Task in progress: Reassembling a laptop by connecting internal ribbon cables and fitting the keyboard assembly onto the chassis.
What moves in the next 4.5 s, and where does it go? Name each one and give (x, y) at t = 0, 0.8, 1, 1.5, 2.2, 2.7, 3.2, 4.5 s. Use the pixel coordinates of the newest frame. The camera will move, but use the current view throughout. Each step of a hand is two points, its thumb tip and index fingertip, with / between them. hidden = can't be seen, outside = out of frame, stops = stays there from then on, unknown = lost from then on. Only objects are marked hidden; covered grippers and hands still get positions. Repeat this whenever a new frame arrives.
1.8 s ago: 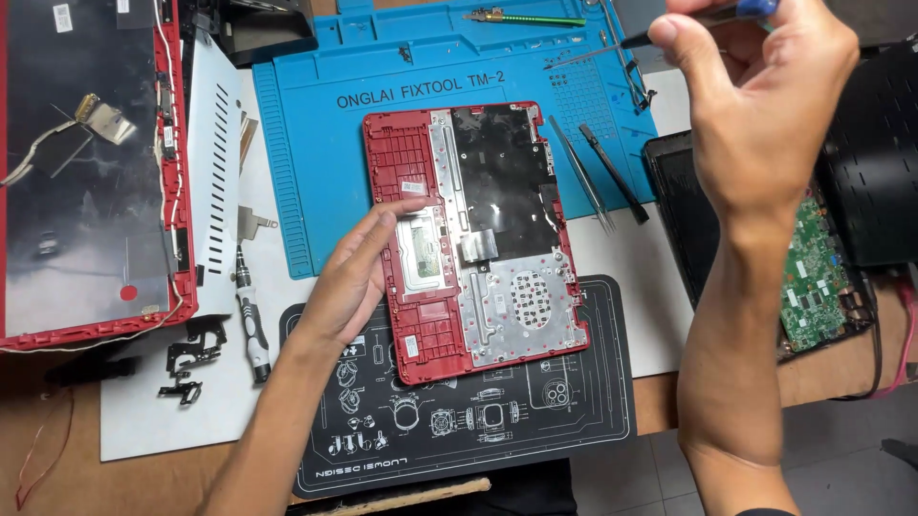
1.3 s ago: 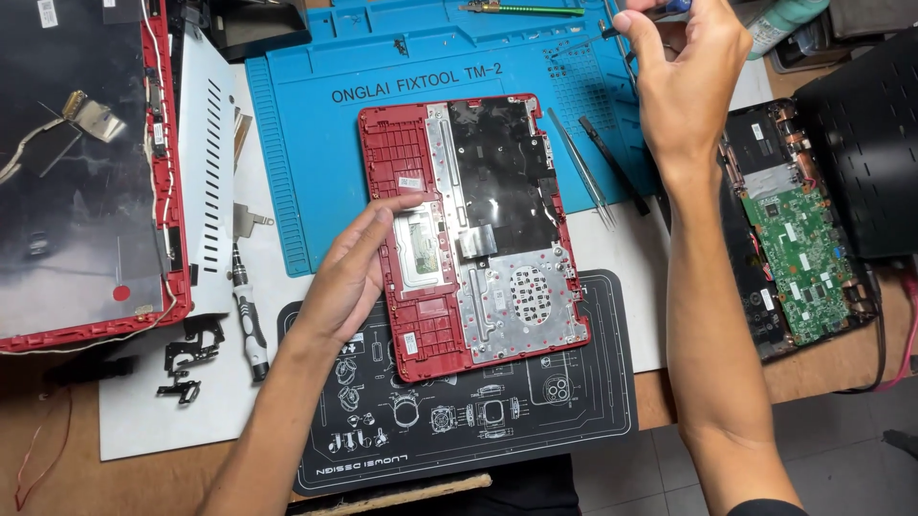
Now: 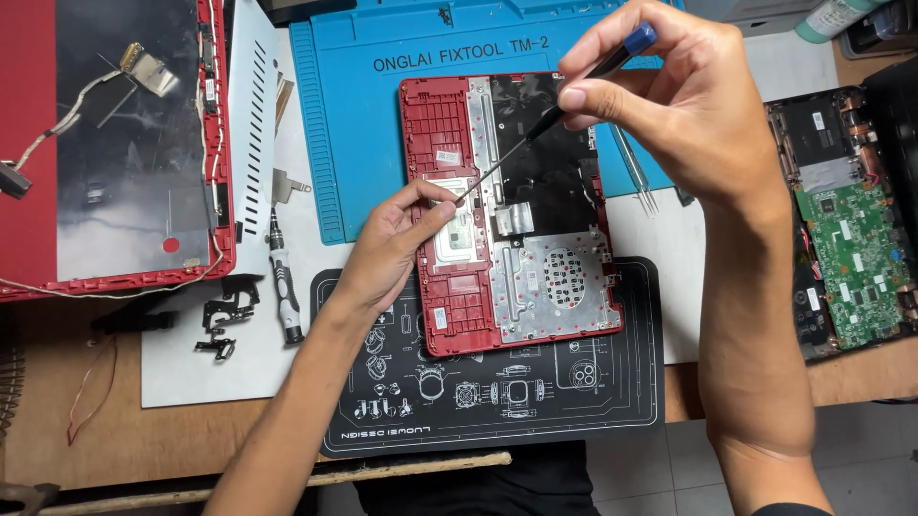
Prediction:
blue-capped black screwdriver: (552, 116) (532, 133) (528, 153) (522, 161) (531, 185) (522, 195) (546, 181) (533, 186)
left hand: (452, 211)/(453, 206) (456, 213)/(460, 196) (425, 181)/(453, 164) (422, 179)/(454, 167) stops
right hand: (561, 93)/(579, 68) (540, 115)/(551, 81) (525, 146)/(530, 112) (512, 164)/(516, 144) (517, 184)/(511, 161) (538, 189)/(500, 152) (504, 184)/(523, 144) (523, 198)/(511, 176)

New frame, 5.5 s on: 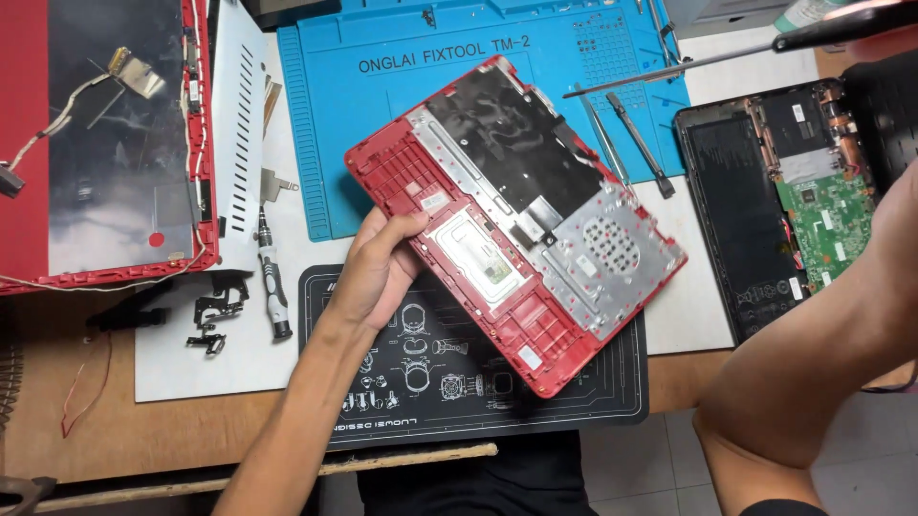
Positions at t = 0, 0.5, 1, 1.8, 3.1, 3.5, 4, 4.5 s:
red laptop keyboard palmrest assembly: (516, 226) (452, 181) stops
blue-capped black screwdriver: hidden hidden (721, 119) (417, 305) (458, 303) stops
black wired laptop speaker: (129, 311) (129, 311) (129, 311) (129, 311) (129, 311) (114, 299) (182, 317) (281, 343)
black wired laptop speaker: hidden hidden hidden (130, 322) (130, 322) (165, 323) (220, 325) (295, 327)
left hand: (420, 214)/(426, 179) (414, 264)/(406, 227) (411, 267)/(401, 278) (354, 351)/(383, 308) (147, 378)/(134, 344) (135, 353)/(128, 308) (108, 372)/(91, 330) (310, 352)/(290, 310)

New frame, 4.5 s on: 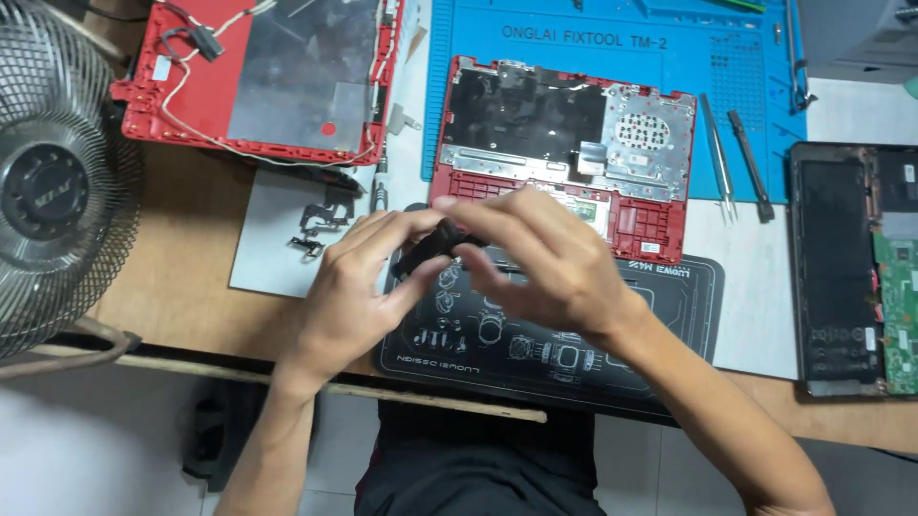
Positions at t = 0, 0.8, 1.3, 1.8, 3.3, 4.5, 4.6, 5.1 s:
black wired laptop speaker: (425, 249) (473, 157) (507, 150) (588, 171) (523, 114) (477, 204) (478, 203) (495, 218)
black wired laptop speaker: (448, 235) (496, 138) (535, 138) (610, 176) (692, 145) (805, 159) (794, 159) (773, 159)
left hand: (448, 264)/(443, 221) (497, 167)/(496, 152) (527, 162)/(530, 147) (606, 188)/(614, 162) (523, 143)/(520, 103) (441, 188)/(466, 172) (444, 190)/(471, 161) (501, 184)/(521, 210)
right hand: (460, 247)/(452, 210) (660, 166)/(683, 136) (669, 160)/(684, 135) (610, 200)/(613, 189) (672, 159)/(702, 138) (792, 165)/(822, 160) (779, 165)/(811, 160) (755, 166)/(788, 159)

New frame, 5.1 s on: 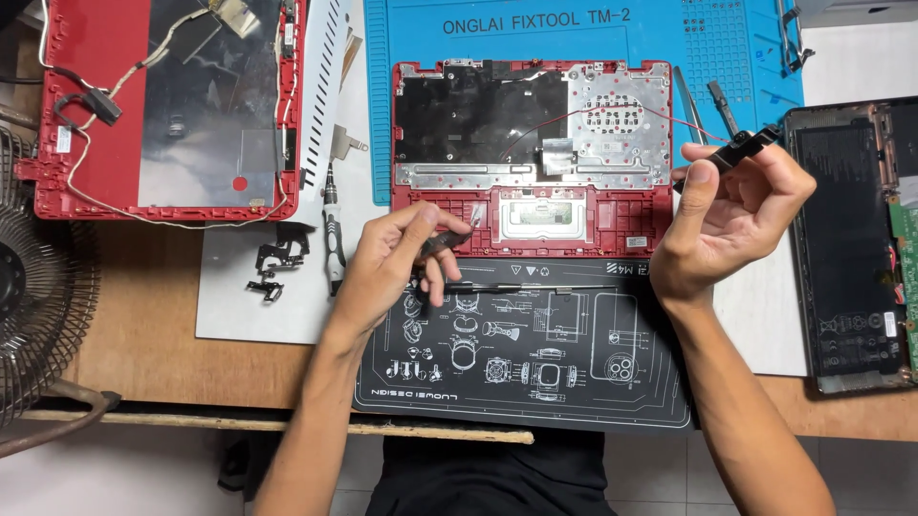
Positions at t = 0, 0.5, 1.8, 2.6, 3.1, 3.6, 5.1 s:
black wired laptop speaker: (442, 244) (408, 178) (390, 206) (393, 205) (393, 206) (393, 210) hidden
black wired laptop speaker: (732, 155) (733, 151) (691, 134) (711, 164) (706, 175) (705, 173) (710, 181)
left hand: (434, 213)/(467, 233) (414, 200)/(380, 165) (412, 208)/(388, 199) (392, 210)/(390, 185) (402, 221)/(399, 187) (384, 219)/(398, 181) (443, 193)/(444, 186)
right hand: (713, 164)/(749, 154) (714, 162)/(744, 155) (676, 154)/(697, 141) (692, 180)/(716, 172) (686, 188)/(713, 188) (682, 188)/(708, 187) (684, 192)/(716, 196)

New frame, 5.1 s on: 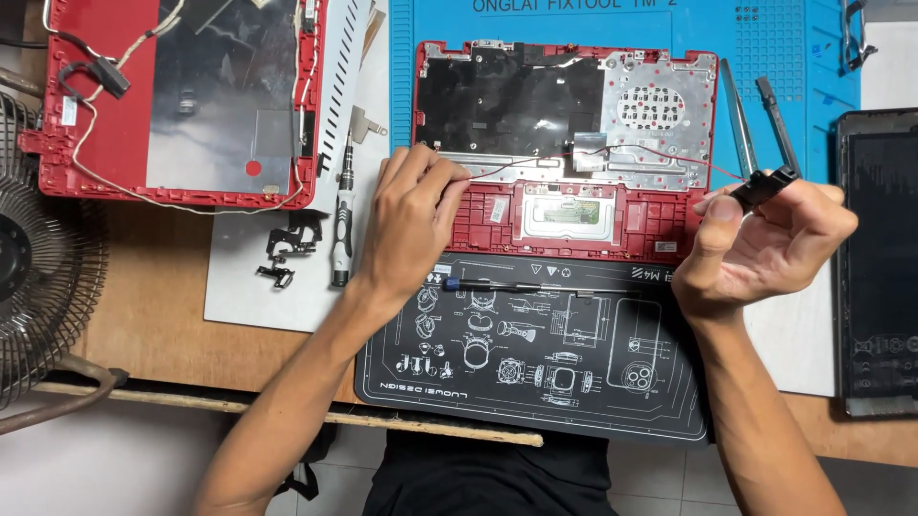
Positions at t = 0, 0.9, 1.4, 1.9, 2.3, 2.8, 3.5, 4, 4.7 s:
black wired laptop speaker: (760, 189) (689, 197) (686, 194) (686, 192) (688, 191) (689, 191) (741, 155) (712, 203) (712, 224)
left hand: (465, 184)/(466, 177) (434, 184)/(437, 190) (431, 171)/(424, 174) (431, 181)/(431, 175) (427, 170)/(427, 188) (441, 167)/(435, 174) (568, 195)/(576, 162) (655, 204)/(671, 196) (670, 199)/(674, 197)
right hand: (730, 200)/(765, 206) (679, 211)/(707, 197) (673, 209)/(703, 195) (672, 207)/(702, 194) (674, 208)/(706, 192) (678, 206)/(707, 194) (742, 176)/(769, 147) (700, 215)/(722, 204) (695, 215)/(719, 196)

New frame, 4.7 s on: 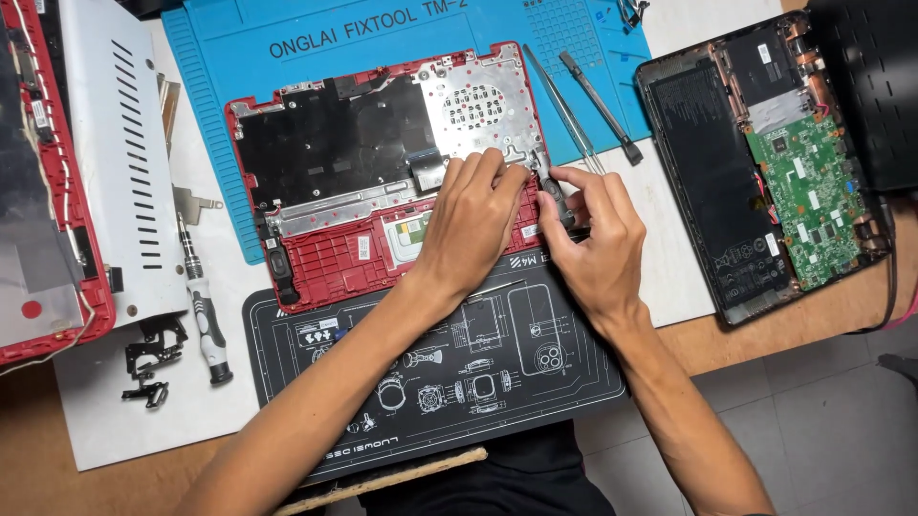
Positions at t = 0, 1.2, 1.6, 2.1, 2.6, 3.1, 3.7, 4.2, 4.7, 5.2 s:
left hand: (517, 185)/(520, 181) (511, 185)/(522, 182) (514, 183)/(522, 183) (514, 186)/(524, 184) (507, 194)/(521, 176) (506, 194)/(517, 188) (507, 193)/(517, 193) (501, 188)/(521, 174) (498, 190)/(522, 172) (474, 182)/(502, 173)
right hand: (542, 193)/(554, 170) (541, 191)/(551, 171) (567, 182)/(551, 172) (588, 205)/(563, 185) (561, 198)/(556, 174) (540, 198)/(544, 184) (546, 199)/(540, 188) (544, 200)/(536, 183) (623, 191)/(581, 169) (591, 183)/(570, 165)

